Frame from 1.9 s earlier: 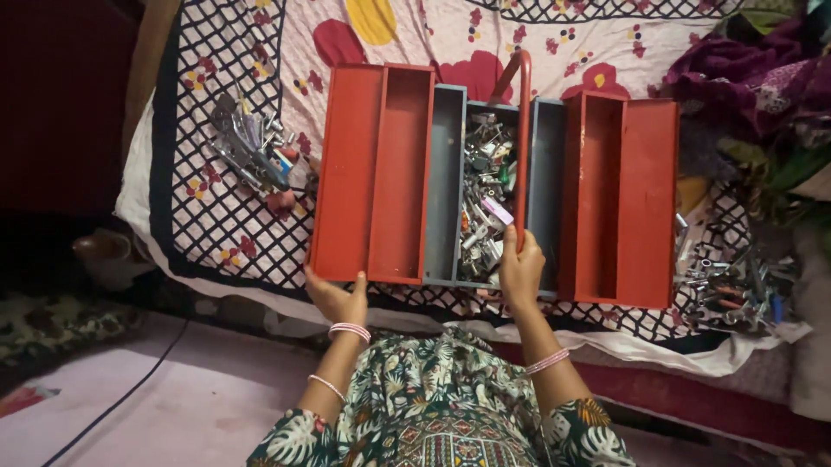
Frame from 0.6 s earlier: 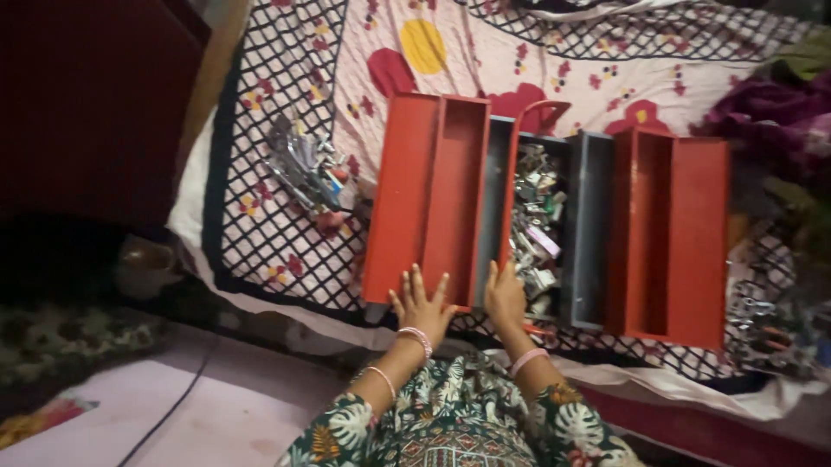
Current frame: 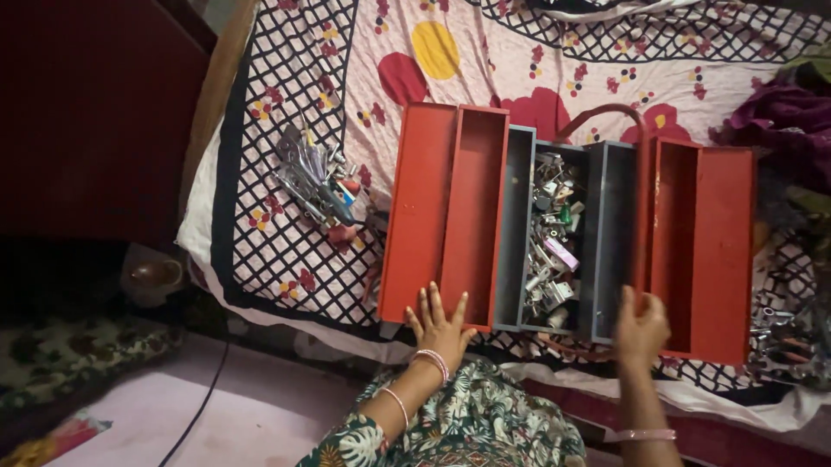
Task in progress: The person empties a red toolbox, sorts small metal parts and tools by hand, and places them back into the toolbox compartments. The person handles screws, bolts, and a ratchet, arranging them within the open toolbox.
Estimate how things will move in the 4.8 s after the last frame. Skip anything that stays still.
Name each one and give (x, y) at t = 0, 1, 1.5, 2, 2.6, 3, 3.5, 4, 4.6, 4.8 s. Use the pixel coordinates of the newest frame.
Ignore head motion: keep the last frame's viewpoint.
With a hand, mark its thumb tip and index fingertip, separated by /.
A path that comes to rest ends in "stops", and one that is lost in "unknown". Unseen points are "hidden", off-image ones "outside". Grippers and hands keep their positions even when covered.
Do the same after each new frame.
red toolbox carrying handle: (643, 214) (605, 222) stops
left hand: (474, 329)/(465, 291) (470, 346)/(459, 305) (470, 343)/(462, 300) (463, 340)/(460, 295) (457, 342)/(450, 303) (445, 344)/(452, 306) (428, 353)/(451, 309) (429, 352)/(449, 312) stops
right hand: (628, 289)/(642, 294) (584, 297)/(614, 276) (583, 295)/(616, 274) (573, 303)/(612, 278) (463, 291)/(484, 257) (467, 305)/(477, 261) (466, 307)/(475, 266) (462, 311)/(469, 271) (465, 318)/(469, 281) (467, 315)/(468, 280)

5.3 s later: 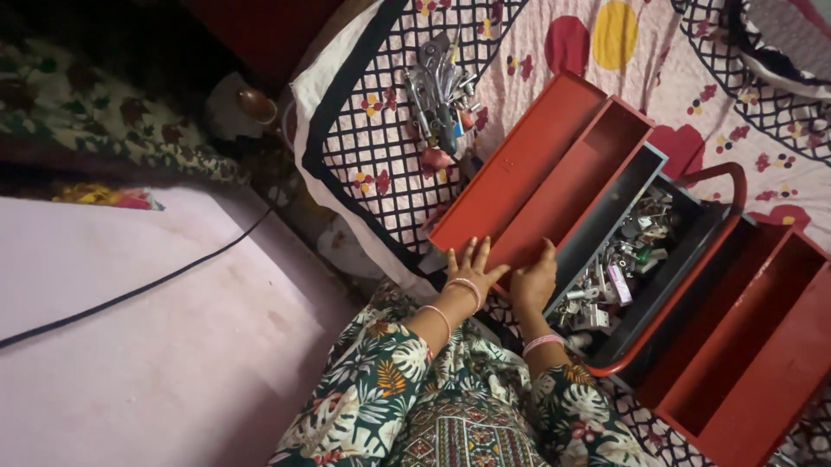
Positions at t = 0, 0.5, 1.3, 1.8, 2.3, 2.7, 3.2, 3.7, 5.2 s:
chrome ratchet with black grip: (443, 112) (443, 112) (443, 112) (450, 107) (448, 122) (505, 165) (594, 234) (586, 217) (557, 233)
left hand: (476, 285)/(506, 264) (478, 290)/(504, 267) (429, 161)/(420, 145) (443, 144)/(446, 146) (463, 129)/(465, 134) (508, 192)/(516, 183) (583, 256)/(579, 241) (583, 246)/(587, 223) (525, 242)/(531, 226)
right hand: (529, 267)/(547, 239) (528, 261)/(547, 239) (441, 139)/(456, 122) (448, 125)/(463, 105) (456, 149)/(457, 138) (482, 209)/(494, 188) (567, 256)/(571, 254) (569, 235)/(562, 244) (544, 248)/(558, 249)

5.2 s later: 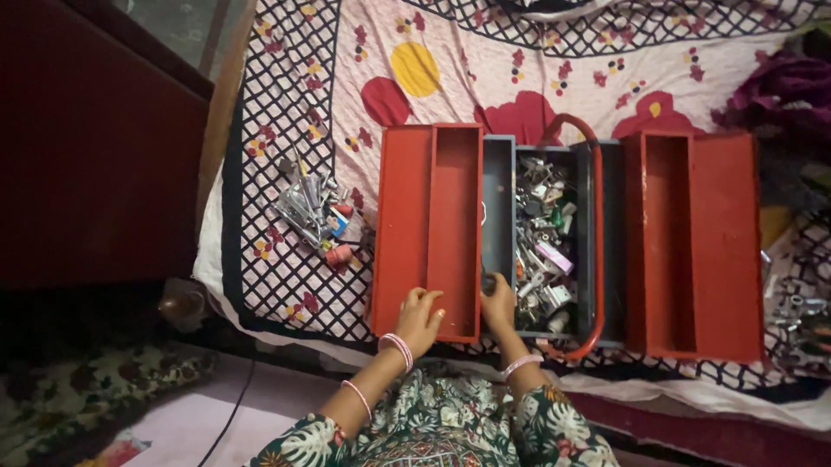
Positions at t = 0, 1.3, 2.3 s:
pink thread spool: (339, 256) (339, 256) (331, 285)
left hand: (441, 312)/(439, 292) (299, 287)/(296, 277) (303, 298)/(301, 281)
right hand: (474, 285)/(489, 275) (301, 291)/(299, 276) (305, 293)/(312, 273)

